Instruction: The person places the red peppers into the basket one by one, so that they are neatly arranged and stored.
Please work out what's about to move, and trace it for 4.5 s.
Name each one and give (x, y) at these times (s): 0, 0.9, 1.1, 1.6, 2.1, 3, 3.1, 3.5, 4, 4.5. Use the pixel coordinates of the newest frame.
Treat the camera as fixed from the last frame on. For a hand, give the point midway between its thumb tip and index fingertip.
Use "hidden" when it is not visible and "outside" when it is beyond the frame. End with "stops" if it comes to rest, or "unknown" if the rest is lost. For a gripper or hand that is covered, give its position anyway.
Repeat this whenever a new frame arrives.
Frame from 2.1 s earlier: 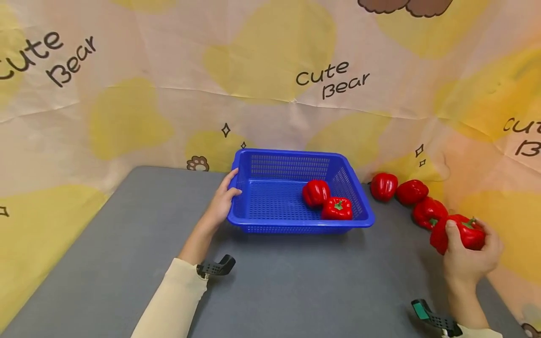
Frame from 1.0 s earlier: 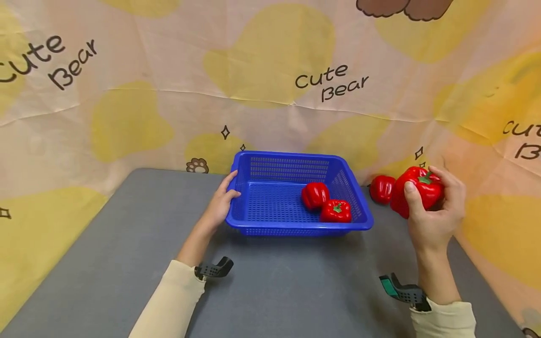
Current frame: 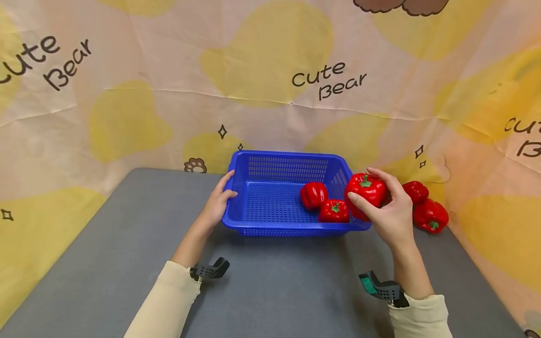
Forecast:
red bell pepper: (365, 193) (343, 196) (342, 196) (334, 199) (326, 201) (319, 204) (319, 204) (318, 205) (317, 207) (312, 208)
right hand: (359, 181) (335, 190) (333, 191) (326, 192) (321, 193) (311, 200) (310, 200) (311, 200) (310, 201) (306, 204)

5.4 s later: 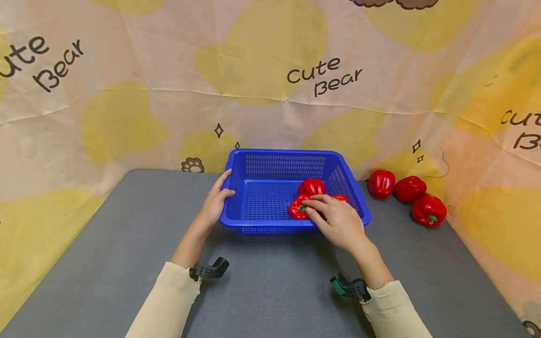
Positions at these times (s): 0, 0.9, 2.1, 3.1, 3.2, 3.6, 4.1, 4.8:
right hand: (301, 206) (302, 206) (356, 180) (410, 183) (415, 187) (416, 199) (425, 202) (430, 208)

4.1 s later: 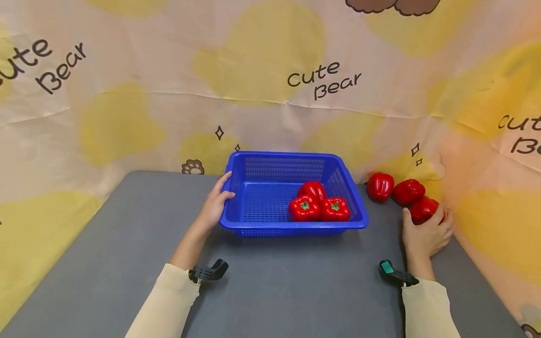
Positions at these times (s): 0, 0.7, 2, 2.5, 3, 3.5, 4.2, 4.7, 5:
red bell pepper: (425, 211) (422, 214) (400, 213) (397, 213) (401, 210) (392, 212) (385, 197) (375, 191) (347, 198)
right hand: (424, 205) (428, 211) (405, 209) (410, 203) (409, 204) (400, 204) (401, 188) (390, 180) (357, 187)

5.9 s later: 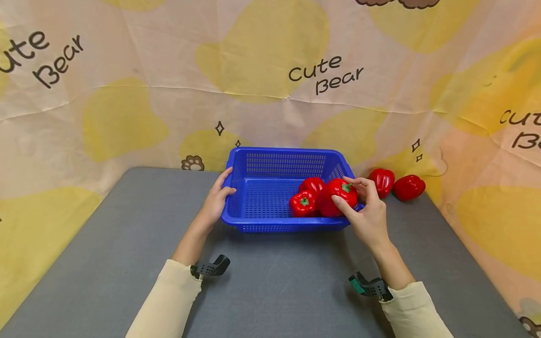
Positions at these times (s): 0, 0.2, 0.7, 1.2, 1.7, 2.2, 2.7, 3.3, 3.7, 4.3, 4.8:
red bell pepper: (338, 198) (332, 198) (332, 199) (323, 196) (305, 199) (299, 194) (299, 201) (301, 200) (301, 201) (301, 203) (306, 207)
right hand: (340, 189) (335, 192) (335, 192) (321, 194) (299, 196) (294, 190) (292, 196) (294, 192) (293, 195) (294, 195) (313, 186)

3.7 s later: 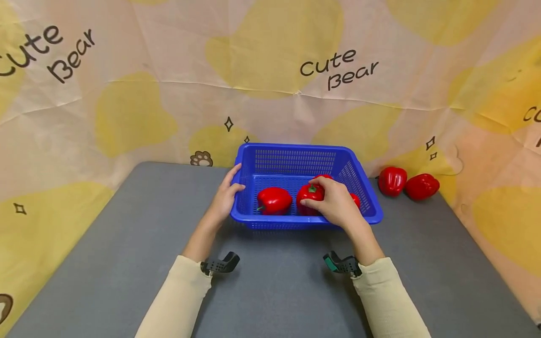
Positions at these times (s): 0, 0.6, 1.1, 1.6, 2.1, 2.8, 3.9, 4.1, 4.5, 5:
red bell pepper: (392, 181) (392, 181) (392, 181) (392, 181) (392, 181) (391, 181) (391, 201) (389, 200) (387, 197) (395, 201)
right hand: (302, 193) (303, 193) (323, 184) (383, 174) (396, 187) (394, 181) (395, 203) (393, 201) (382, 191) (391, 193)

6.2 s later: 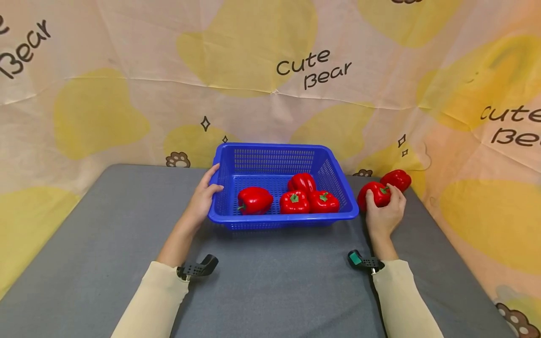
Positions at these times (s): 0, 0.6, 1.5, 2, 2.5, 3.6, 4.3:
red bell pepper: (374, 196) (386, 191) (382, 173) (360, 175) (343, 180) (345, 179) (340, 178)
right hand: (377, 188) (398, 183) (391, 161) (366, 165) (343, 171) (347, 171) (339, 177)

